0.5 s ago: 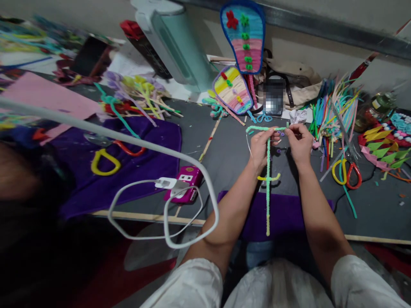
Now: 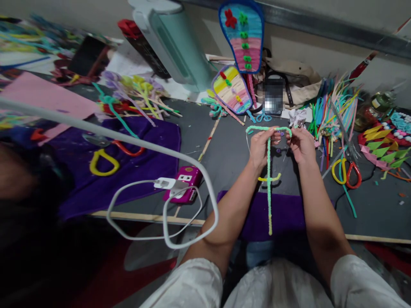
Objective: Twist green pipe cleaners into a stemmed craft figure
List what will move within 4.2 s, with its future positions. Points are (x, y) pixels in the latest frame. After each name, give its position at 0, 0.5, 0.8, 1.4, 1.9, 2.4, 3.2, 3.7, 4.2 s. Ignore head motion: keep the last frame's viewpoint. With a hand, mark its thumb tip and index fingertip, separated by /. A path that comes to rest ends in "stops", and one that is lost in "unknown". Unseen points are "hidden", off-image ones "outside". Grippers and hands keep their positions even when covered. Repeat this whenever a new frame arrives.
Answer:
right hand: (290, 128)/(293, 131) (290, 131)/(286, 131) (285, 132)/(282, 129) (286, 133)/(282, 129) (286, 131)/(284, 127) (286, 132)/(282, 131) (287, 130)/(287, 131) (287, 129)/(290, 128) (284, 135)/(281, 129)

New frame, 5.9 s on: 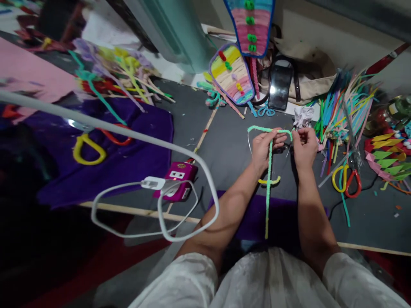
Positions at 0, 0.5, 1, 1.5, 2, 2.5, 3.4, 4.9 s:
right hand: (293, 131)/(297, 135) (290, 135)/(288, 134) (292, 132)/(292, 137) (287, 135)/(290, 137) (290, 135)/(292, 137) (294, 130)/(292, 139) (291, 133)/(291, 133) (294, 129)/(294, 135)

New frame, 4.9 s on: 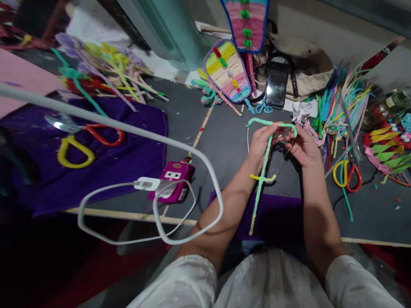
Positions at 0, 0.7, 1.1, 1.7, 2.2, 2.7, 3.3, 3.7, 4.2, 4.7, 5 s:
green pipe cleaner frame with yellow crosspiece: (265, 166) (264, 164) (274, 156) (278, 156) (283, 159) (280, 163) (286, 147) (280, 131) (280, 127) (281, 123) (281, 123)
left hand: (279, 123)/(282, 125) (275, 121)/(279, 120) (266, 116)/(279, 119) (286, 141)/(277, 113) (280, 128)/(281, 120) (273, 118)/(273, 118) (285, 155)/(284, 150) (283, 144)/(281, 138) (285, 143)/(284, 134) (281, 134)/(278, 129) (282, 134)/(279, 128)
right hand: (294, 123)/(293, 130) (291, 124)/(290, 130) (304, 121)/(302, 127) (307, 120)/(306, 126) (305, 119)/(304, 127) (300, 118)/(299, 123) (313, 115)/(309, 116) (285, 133)/(288, 137) (286, 128)/(289, 136) (286, 128)/(289, 131) (287, 126)/(290, 131)

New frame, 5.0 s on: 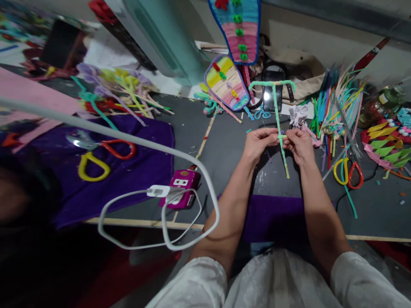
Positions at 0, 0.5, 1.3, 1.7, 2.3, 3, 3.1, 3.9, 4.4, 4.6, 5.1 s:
left hand: (280, 136)/(277, 131) (278, 136)/(276, 130) (273, 130)/(269, 122) (262, 122)/(258, 117) (271, 131)/(267, 122) (277, 137)/(274, 132) (277, 136)/(274, 129) (279, 137)/(275, 127) (280, 136)/(276, 129) (280, 136)/(275, 129) (276, 132)/(273, 126)
right hand: (284, 128)/(288, 133) (278, 134)/(284, 138) (274, 136)/(277, 137) (272, 140)/(276, 138) (274, 138)/(279, 137) (276, 136)/(280, 135) (276, 136)/(280, 135) (277, 137)/(281, 134) (278, 135)/(282, 133) (286, 128)/(285, 130) (285, 130)/(285, 133)

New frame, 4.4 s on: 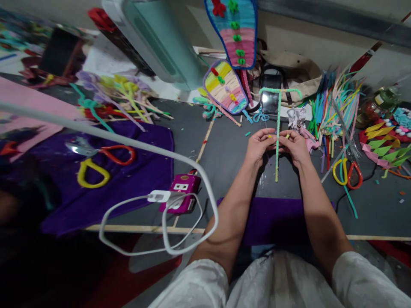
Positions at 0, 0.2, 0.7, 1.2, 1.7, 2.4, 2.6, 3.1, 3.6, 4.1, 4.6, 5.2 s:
green pipe cleaner frame with yellow crosspiece: (278, 127) (278, 129) (276, 125) (276, 126) (264, 119) (277, 130) (276, 132) (283, 139) (276, 126) (273, 121) (271, 121) (266, 120)
left hand: (279, 138)/(274, 132) (279, 138)/(274, 131) (275, 135)/(272, 128) (274, 134)/(271, 128) (265, 128)/(262, 122) (280, 138)/(275, 132) (281, 140)/(276, 135) (284, 147)/(282, 142) (280, 137)/(277, 134) (276, 131)/(275, 129) (273, 129)/(272, 127) (267, 127)/(268, 125)
right hand: (277, 138)/(281, 135) (284, 130)/(284, 133) (283, 132)/(284, 135) (279, 134)/(282, 138) (269, 149)/(274, 151) (284, 132)/(286, 137) (293, 126)/(288, 134) (301, 125)/(301, 129) (305, 125)/(303, 128) (319, 126)/(317, 130) (337, 129)/(331, 134) (333, 132)/(331, 135)

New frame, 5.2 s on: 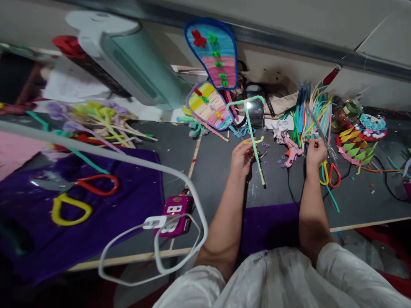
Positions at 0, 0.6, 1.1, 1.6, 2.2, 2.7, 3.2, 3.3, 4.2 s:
right hand: (313, 140)/(311, 142) (316, 147)/(315, 148) (310, 143)/(310, 141) (316, 145)/(315, 143) (322, 144)/(322, 142) (313, 139)/(313, 139) (310, 142)/(309, 143) (308, 142)/(307, 144) (313, 140)/(311, 140)

